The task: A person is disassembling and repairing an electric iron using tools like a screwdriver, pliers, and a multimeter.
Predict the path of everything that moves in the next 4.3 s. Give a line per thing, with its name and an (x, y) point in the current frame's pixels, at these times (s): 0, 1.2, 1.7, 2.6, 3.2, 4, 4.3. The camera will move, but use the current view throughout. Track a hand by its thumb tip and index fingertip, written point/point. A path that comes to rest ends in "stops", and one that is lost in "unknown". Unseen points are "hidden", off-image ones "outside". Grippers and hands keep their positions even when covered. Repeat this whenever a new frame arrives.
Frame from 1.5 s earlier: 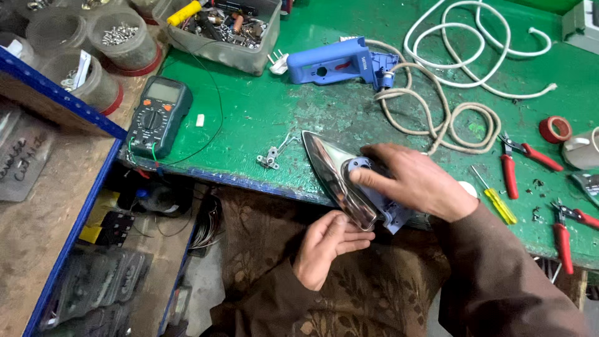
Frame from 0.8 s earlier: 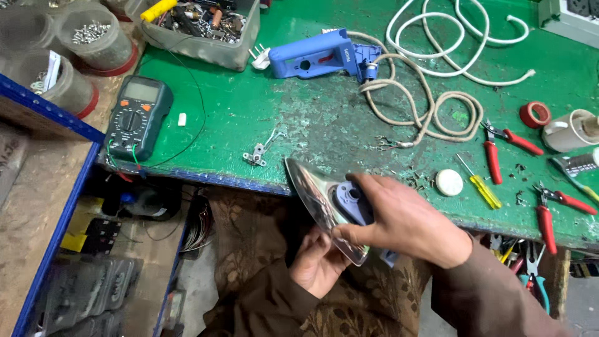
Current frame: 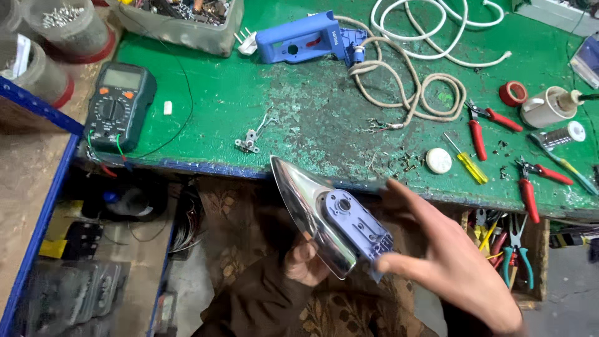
chrome iron body with soleplate: (316, 215) (335, 246) (337, 251) (340, 274) (347, 292) (335, 264) (331, 256)
lavender plastic iron cover plate: (358, 227) (415, 247) (420, 254) (449, 262) (458, 262) (442, 263) (445, 264)
left hand: (313, 245)/(333, 212) (351, 319)/(328, 216) (356, 332)/(324, 215) outside/(327, 231) outside/(330, 235) outside/(328, 230) outside/(324, 222)
right hand: (376, 269)/(388, 178) (404, 303)/(400, 236) (406, 309)/(395, 248) (417, 314)/(404, 242) (428, 314)/(414, 242) (417, 320)/(401, 246) (416, 315)/(400, 245)

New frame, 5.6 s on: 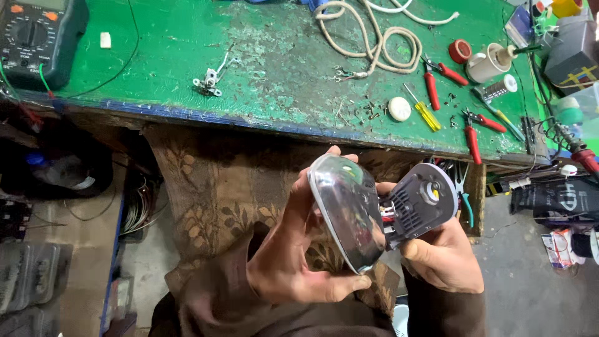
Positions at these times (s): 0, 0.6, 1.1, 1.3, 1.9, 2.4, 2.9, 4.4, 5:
chrome iron body with soleplate: (346, 212) (350, 202) (347, 203) (344, 204) (345, 198) (352, 198) (363, 204) (352, 200) (338, 185)
lavender plastic iron cover plate: (421, 202) (411, 200) (404, 203) (404, 204) (403, 207) (404, 206) (404, 200) (391, 199) (379, 177)
left hand: (363, 287)/(332, 156) (364, 277)/(335, 157) (365, 277)/(337, 155) (364, 280)/(334, 154) (360, 276)/(339, 162) (363, 276)/(334, 153) (361, 276)/(334, 152) (368, 266)/(336, 156) (364, 245)/(319, 147)
right hand: (403, 248)/(381, 189) (401, 247)/(379, 187) (393, 246)/(376, 188) (390, 246)/(382, 185) (386, 248)/(379, 188) (386, 245)/(380, 190) (383, 242)/(387, 232) (392, 237)/(377, 187) (381, 204)/(365, 163)

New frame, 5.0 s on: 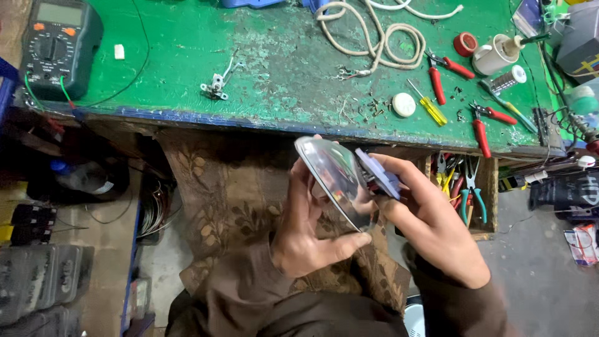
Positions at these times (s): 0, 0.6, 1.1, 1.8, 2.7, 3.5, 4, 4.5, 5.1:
chrome iron body with soleplate: (337, 183) (338, 189) (335, 188) (323, 183) (304, 182) (285, 161) (284, 154) (284, 160) (300, 138)
lavender plastic iron cover plate: (378, 174) (384, 174) (384, 177) (382, 180) (361, 189) (323, 181) (315, 177) (316, 176) (328, 153)
left hand: (364, 241)/(317, 147) (370, 249)/(316, 149) (365, 250)/(313, 147) (356, 248)/(313, 149) (334, 243)/(309, 139) (322, 187)/(296, 130) (298, 177)/(309, 135) (310, 176)/(318, 139) (322, 152)/(325, 146)
right hand: (380, 201)/(364, 161) (376, 189)/(368, 162) (393, 210)/(374, 158) (385, 228)/(373, 166) (378, 236)/(371, 175) (325, 220)/(351, 166) (330, 214)/(356, 166) (316, 215)/(351, 157) (319, 187)/(351, 133)

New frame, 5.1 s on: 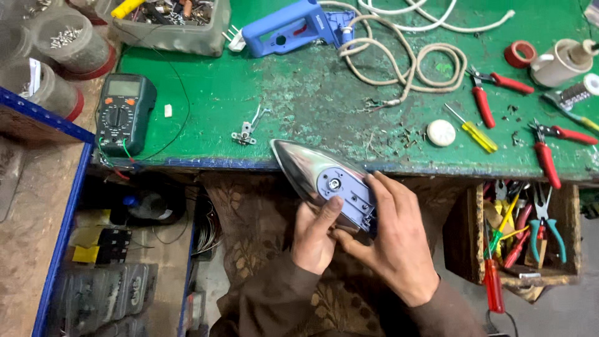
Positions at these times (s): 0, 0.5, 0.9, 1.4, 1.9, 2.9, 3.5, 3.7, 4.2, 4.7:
chrome iron body with soleplate: (318, 183) (320, 151) (311, 117) (309, 117) (306, 114) (310, 107) (310, 106) (312, 108) stops
lavender plastic iron cover plate: (347, 197) (344, 159) (333, 125) (333, 125) (331, 128) (326, 112) (331, 114) (335, 115) (340, 117) (346, 123)
left hand: (339, 197)/(345, 187) (325, 186)/(328, 174) (311, 158)/(305, 117) (257, 94)/(258, 87) (263, 95)/(258, 80) (296, 123)/(305, 74) (319, 127)/(332, 87) (321, 128)/(334, 89) (336, 134)/(350, 97) (338, 139)/(356, 106)
right hand: (339, 230)/(370, 176) (337, 194)/(366, 141) (325, 158)/(353, 107) (323, 159)/(350, 104) (321, 162)/(349, 104) (331, 139)/(348, 105) (334, 140)/(351, 101) (341, 141)/(354, 109) (341, 137)/(355, 106) (471, 177)/(470, 157)

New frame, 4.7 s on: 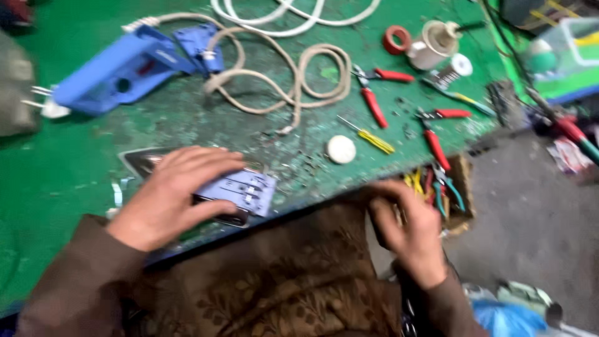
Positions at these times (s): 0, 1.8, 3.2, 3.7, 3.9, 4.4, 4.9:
teal-handled long-nose pliers: (441, 180) (444, 144) (281, 155) (314, 125) (285, 148) (291, 141) (270, 153)
left hand: (235, 214)/(245, 164) (239, 208)/(245, 167) (243, 210)/(247, 170) (242, 209)/(244, 168) (243, 207)/(246, 170) (245, 209)/(247, 169) (244, 203)/(247, 165)
right hand: (378, 204)/(373, 184) (463, 157)/(475, 151) (295, 140)/(306, 134) (338, 100)/(323, 73) (302, 139)/(302, 130) (314, 126)/(303, 114) (290, 136)/(286, 128)

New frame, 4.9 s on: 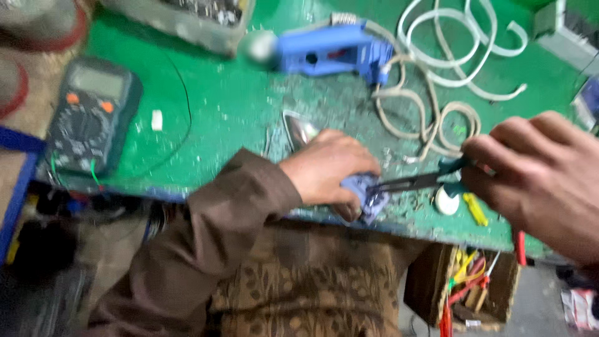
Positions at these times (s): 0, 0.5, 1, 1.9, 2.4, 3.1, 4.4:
chrome iron body with soleplate: (325, 167) (330, 170) (327, 166) (325, 169) (327, 169) (331, 168) (338, 168)
teal-handled long-nose pliers: (432, 180) (434, 179) (440, 173) (446, 183) (437, 171) (431, 171) (476, 184)
left hand: (363, 207)/(379, 177) (359, 206)/(381, 175) (360, 204)/(380, 174) (356, 207)/(377, 178) (357, 208)/(378, 178) (358, 209)/(380, 178) (377, 192)/(382, 184)
right hand: (466, 175)/(467, 168) (475, 183)/(492, 185) (501, 189)/(480, 166) (475, 190)/(475, 178) (468, 171)/(463, 159) (456, 177)/(455, 165) (482, 208)/(492, 195)

